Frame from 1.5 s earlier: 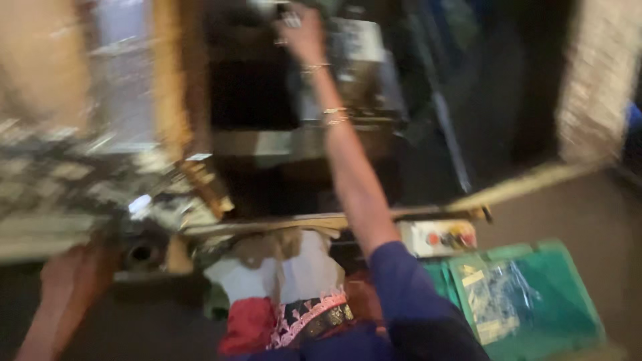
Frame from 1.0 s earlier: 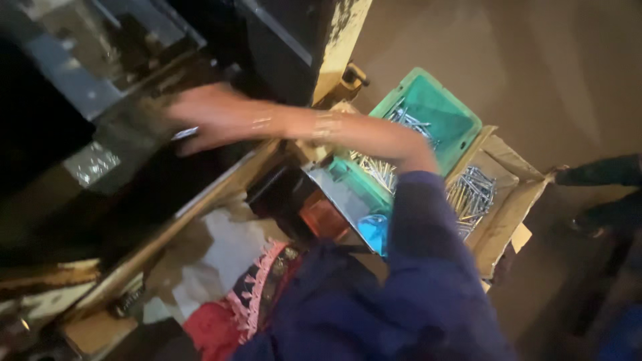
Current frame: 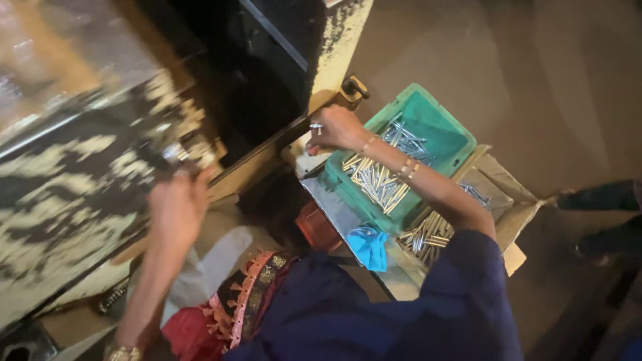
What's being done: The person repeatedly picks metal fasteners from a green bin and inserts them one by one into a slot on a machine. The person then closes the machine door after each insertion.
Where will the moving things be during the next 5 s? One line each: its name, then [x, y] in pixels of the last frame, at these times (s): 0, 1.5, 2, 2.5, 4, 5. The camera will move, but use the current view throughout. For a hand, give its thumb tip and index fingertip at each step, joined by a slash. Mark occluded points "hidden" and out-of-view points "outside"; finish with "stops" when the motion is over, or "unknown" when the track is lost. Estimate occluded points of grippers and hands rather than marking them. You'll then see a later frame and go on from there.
sliding machine door with peeling paint: [60, 160] [99, 117] [90, 115] stops
silver metal fastener pin: [316, 127] [327, 121] [335, 154] [343, 197] hidden hidden
left hand: [204, 172]/[194, 188] [310, 85]/[300, 94] [265, 198]/[258, 192] [267, 202]/[261, 196] [265, 210]/[260, 207] [265, 209]/[262, 208]
right hand: [312, 147]/[321, 134] [329, 128]/[322, 120] [335, 161]/[315, 147] [341, 194]/[321, 183] [385, 173]/[377, 173] [386, 177]/[377, 171]

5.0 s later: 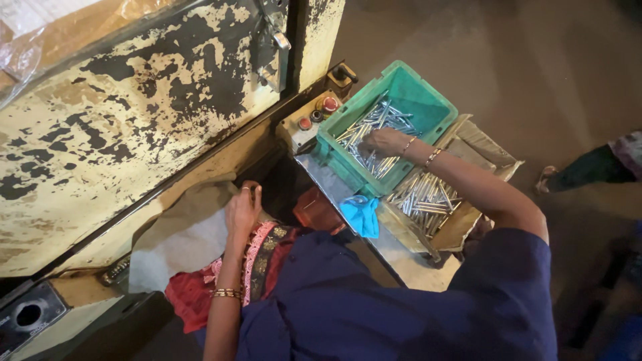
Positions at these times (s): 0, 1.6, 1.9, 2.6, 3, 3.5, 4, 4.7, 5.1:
silver metal fastener pin: hidden [287, 15] outside outside outside outside stops
left hand: [258, 186]/[255, 185] [234, 153]/[223, 148] outside outside outside outside outside outside outside
right hand: [375, 160]/[366, 155] [272, 17]/[268, 16] outside outside outside outside outside outside outside

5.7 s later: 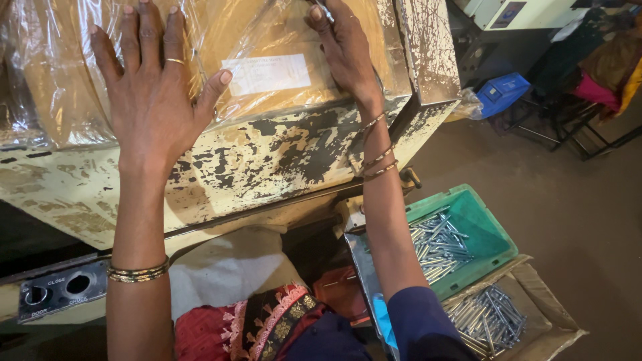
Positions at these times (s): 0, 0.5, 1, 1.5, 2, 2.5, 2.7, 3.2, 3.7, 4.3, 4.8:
sliding machine door with peeling paint: [214, 122] [214, 122] [214, 122] [197, 136] [209, 139] outside outside outside outside outside outside
silver metal fastener pin: [324, 10] [323, 12] [318, 17] [307, 16] [311, 2] [203, 84] [138, 127] [134, 58] [151, 59] [124, 40] hidden
right hand: [314, 16]/outside [314, 17]/outside [308, 16]/outside [294, 19]/outside [293, 8]/outside [204, 71]/[193, 74] [129, 129]/[121, 128] [118, 45]/[110, 50] [170, 45]/[153, 44] [135, 21]/[127, 39] [131, 43]/[147, 38]

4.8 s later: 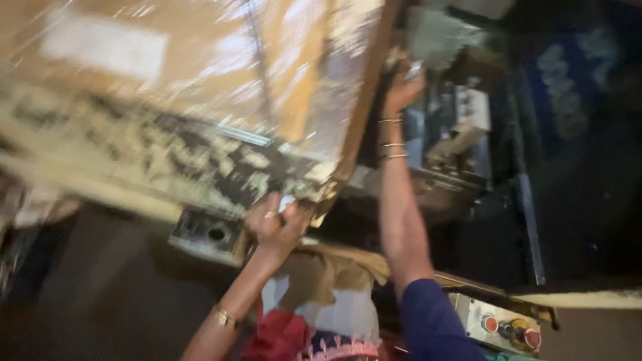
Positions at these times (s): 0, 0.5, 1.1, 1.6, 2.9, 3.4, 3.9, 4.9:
sliding machine door with peeling paint: [140, 110] [179, 146] [179, 146] [179, 146] [367, 177] [441, 192] [456, 212] [361, 154]
silver metal fastener pin: [413, 70] [403, 62] [399, 65] [395, 67] hidden outside outside outside
left hand: [289, 200]/[284, 208] [190, 214]/[170, 212] [189, 232]/[186, 220] [179, 225]/[173, 226] [385, 242]/[368, 249] [519, 256]/[491, 254] [523, 246]/[505, 244] [529, 250]/[508, 247]
right hand: [403, 63]/[411, 61] [390, 60]/[389, 56] [401, 62]/[402, 49] [383, 69]/[385, 56] [517, 307]/[534, 305] outside outside outside

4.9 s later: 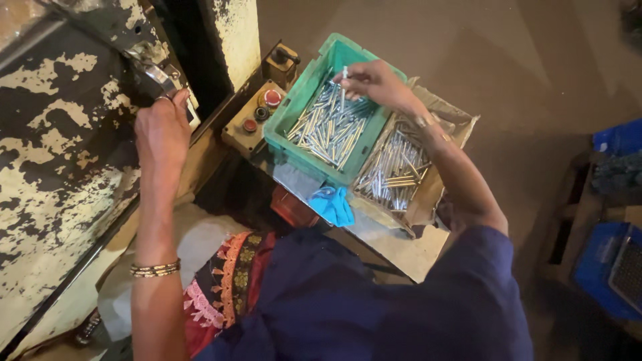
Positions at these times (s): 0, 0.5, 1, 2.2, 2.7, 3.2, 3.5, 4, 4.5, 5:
silver metal fastener pin: [344, 84] [400, 109] hidden hidden hidden hidden hidden hidden hidden hidden
silver metal fastener pin: hidden hidden hidden [222, 142] [162, 45] outside outside outside outside outside
left hand: [184, 91]/[180, 105] [190, 90]/[187, 100] [191, 90]/[187, 102] [199, 187]/[218, 177] [102, 174]/[91, 166] outside outside outside outside outside
right hand: [346, 85]/[338, 82] [389, 122]/[381, 110] [358, 106]/[358, 95] [225, 139]/[209, 131] [130, 57]/[136, 78] outside outside outside outside outside

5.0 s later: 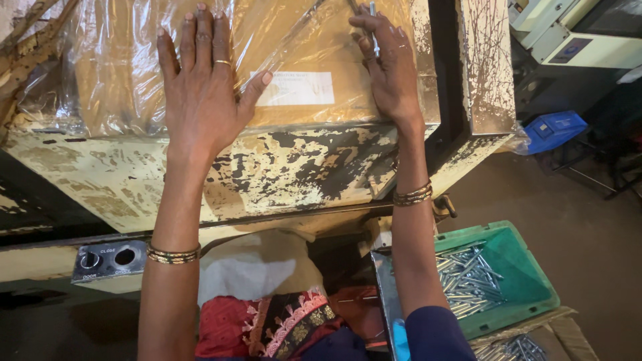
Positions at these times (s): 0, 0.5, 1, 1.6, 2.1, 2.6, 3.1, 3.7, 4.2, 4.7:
sliding machine door with peeling paint: [233, 130] [233, 130] [233, 130] [233, 130] [233, 130] [233, 130] [221, 137] [138, 135] outside outside
silver metal fastener pin: [374, 28] [374, 29] [372, 28] [373, 33] [374, 32] [373, 38] [371, 43] [332, 51] [216, 113] [227, 60]
left hand: [267, 72]/[214, 18] [267, 71]/[214, 18] [265, 72]/[212, 19] [260, 72]/[213, 19] [259, 71]/[215, 18] [315, 166]/[316, 159] [404, 188]/[391, 198] [331, 182]/[330, 207] [96, 195]/[120, 214] [77, 193]/[78, 205]
right hand: [362, 38]/[354, 21] [360, 36]/[353, 19] [360, 37]/[354, 19] [360, 41]/[355, 22] [360, 39]/[357, 20] [359, 47]/[366, 45] [356, 42]/[353, 20] [309, 43]/[300, 19] [204, 111]/[195, 112] [215, 47]/[214, 61]

